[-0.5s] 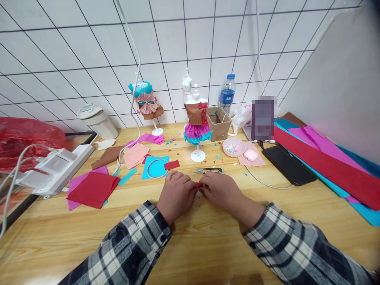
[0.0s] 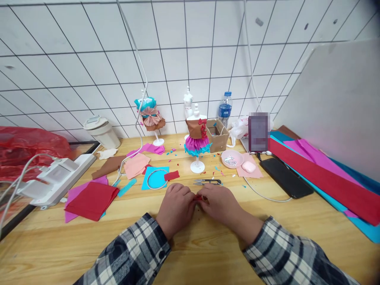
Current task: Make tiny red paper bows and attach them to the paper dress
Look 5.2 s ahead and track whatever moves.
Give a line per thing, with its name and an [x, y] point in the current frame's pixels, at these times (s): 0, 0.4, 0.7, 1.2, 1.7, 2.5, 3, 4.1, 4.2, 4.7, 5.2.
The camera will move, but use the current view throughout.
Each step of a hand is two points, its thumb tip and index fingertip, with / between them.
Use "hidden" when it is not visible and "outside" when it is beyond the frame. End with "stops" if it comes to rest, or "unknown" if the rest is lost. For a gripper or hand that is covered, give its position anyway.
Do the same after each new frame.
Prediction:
left hand: [194, 200]/[195, 202] [195, 200]/[196, 201] [195, 199]/[195, 202] [195, 199]/[195, 201] [194, 199]/[195, 201] [196, 199]/[195, 201] [196, 199]/[195, 202] [192, 201]/[194, 202] [192, 200]/[193, 202] [193, 203]/[195, 205] [187, 199]/[187, 202]
right hand: [199, 200]/[200, 200] [201, 199]/[200, 201] [200, 198]/[198, 200] [201, 197]/[199, 200] [200, 198]/[199, 200] [202, 198]/[201, 200] [202, 198]/[199, 198] [200, 201]/[196, 196] [199, 204]/[195, 192] [201, 201]/[199, 204] [216, 181]/[214, 180]

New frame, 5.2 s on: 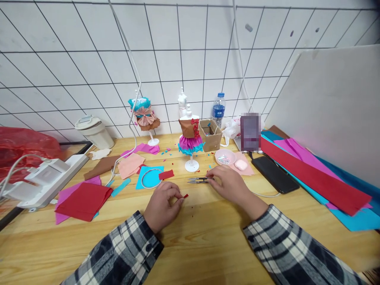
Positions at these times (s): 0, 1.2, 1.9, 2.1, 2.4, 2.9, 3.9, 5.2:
tiny red paper bow: [186, 196] [195, 200] [191, 189] [190, 191] [191, 191] [191, 191] [190, 188] [187, 185]
black-handled thread snips: [201, 180] [197, 189] [189, 188] stops
left hand: [181, 198]/[181, 200] [190, 204]/[194, 206] [189, 192]/[189, 192] [190, 193]/[191, 194] [190, 195]/[190, 195] [191, 195]/[190, 197] [191, 192]/[190, 193] [185, 189]/[185, 191]
right hand: [210, 179]/[208, 178] [205, 186]/[205, 188] [188, 197]/[190, 197] [189, 195]/[191, 196] [188, 195]/[191, 198] [190, 193]/[190, 197] [190, 191]/[189, 193] [188, 203]/[184, 194]

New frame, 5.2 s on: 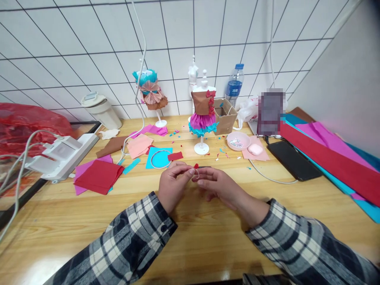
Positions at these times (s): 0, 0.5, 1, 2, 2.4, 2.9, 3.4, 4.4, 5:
tiny red paper bow: [196, 166] [198, 168] [205, 196] [199, 171] [197, 170] [203, 180] [206, 199] [203, 186] [197, 171]
left hand: [195, 170]/[194, 172] [196, 171]/[196, 173] [197, 191]/[206, 194] [197, 175]/[195, 178] [195, 172]/[194, 174] [198, 181]/[200, 181] [200, 196]/[208, 200] [201, 187]/[202, 190] [197, 175]/[198, 176]
right hand: [198, 184]/[193, 175] [199, 178]/[198, 175] [205, 193]/[205, 191] [204, 180]/[200, 181] [200, 178]/[197, 176] [202, 181]/[202, 181] [204, 193]/[204, 194] [206, 187]/[205, 188] [211, 174]/[206, 167]

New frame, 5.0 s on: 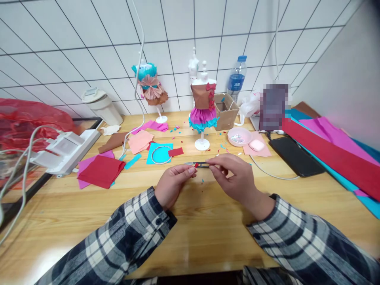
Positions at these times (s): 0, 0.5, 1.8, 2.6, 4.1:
tiny red paper bow: [196, 165] [201, 172] [197, 178] [194, 177] [193, 174]
left hand: [196, 170]/[197, 171] [202, 176]/[202, 180] [198, 179]/[195, 183] [195, 177]/[194, 180] [192, 174]/[194, 177]
right hand: [210, 169]/[205, 162] [198, 178]/[198, 175] [202, 178]/[199, 177] [202, 169]/[199, 163] [197, 176]/[199, 184]

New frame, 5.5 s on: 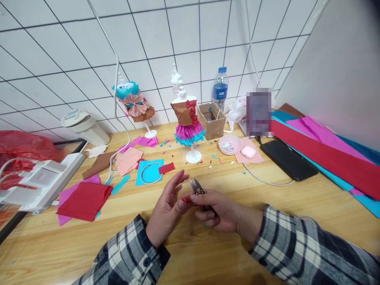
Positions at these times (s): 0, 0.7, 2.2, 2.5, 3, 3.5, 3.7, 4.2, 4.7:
tiny red paper bow: [185, 199] [190, 199] [188, 191] [187, 191] [188, 189] [191, 194] [191, 195] [187, 187] [185, 183]
black-handled thread snips: [201, 195] [207, 182] [201, 197] [193, 191] [207, 186] [210, 186] [211, 187] stops
left hand: [185, 198]/[183, 173] [180, 203]/[183, 183] [186, 193]/[187, 194] [187, 194]/[188, 194] [189, 196]/[190, 190] [191, 198]/[191, 189] [192, 199]/[193, 197] [187, 190]/[187, 191] [183, 189]/[185, 184]
right hand: [190, 199]/[185, 201] [192, 197]/[194, 197] [191, 193]/[198, 206] [193, 191]/[198, 204] [198, 189]/[194, 176] [196, 191]/[196, 193] [193, 196]/[194, 196] [205, 162]/[203, 161] [201, 166]/[203, 168]

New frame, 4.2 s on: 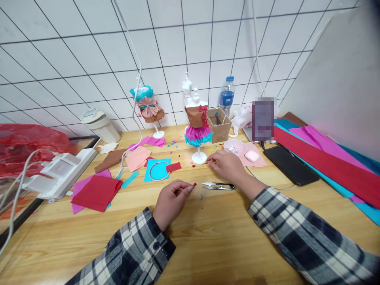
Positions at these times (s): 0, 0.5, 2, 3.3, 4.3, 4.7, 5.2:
tiny red paper bow: [194, 184] [192, 180] [188, 171] [194, 185] [192, 184] [194, 188] [195, 188]
left hand: [193, 187]/[193, 189] [190, 185]/[192, 182] [197, 197]/[187, 172] [198, 189]/[194, 189] [190, 186]/[190, 186] [193, 188]/[195, 194] [195, 192]/[194, 192]
right hand: [211, 162]/[209, 161] [207, 166]/[209, 168] [196, 196]/[196, 195] [197, 187]/[203, 183] [197, 186]/[194, 182] [195, 188]/[195, 187] [197, 187]/[199, 190]

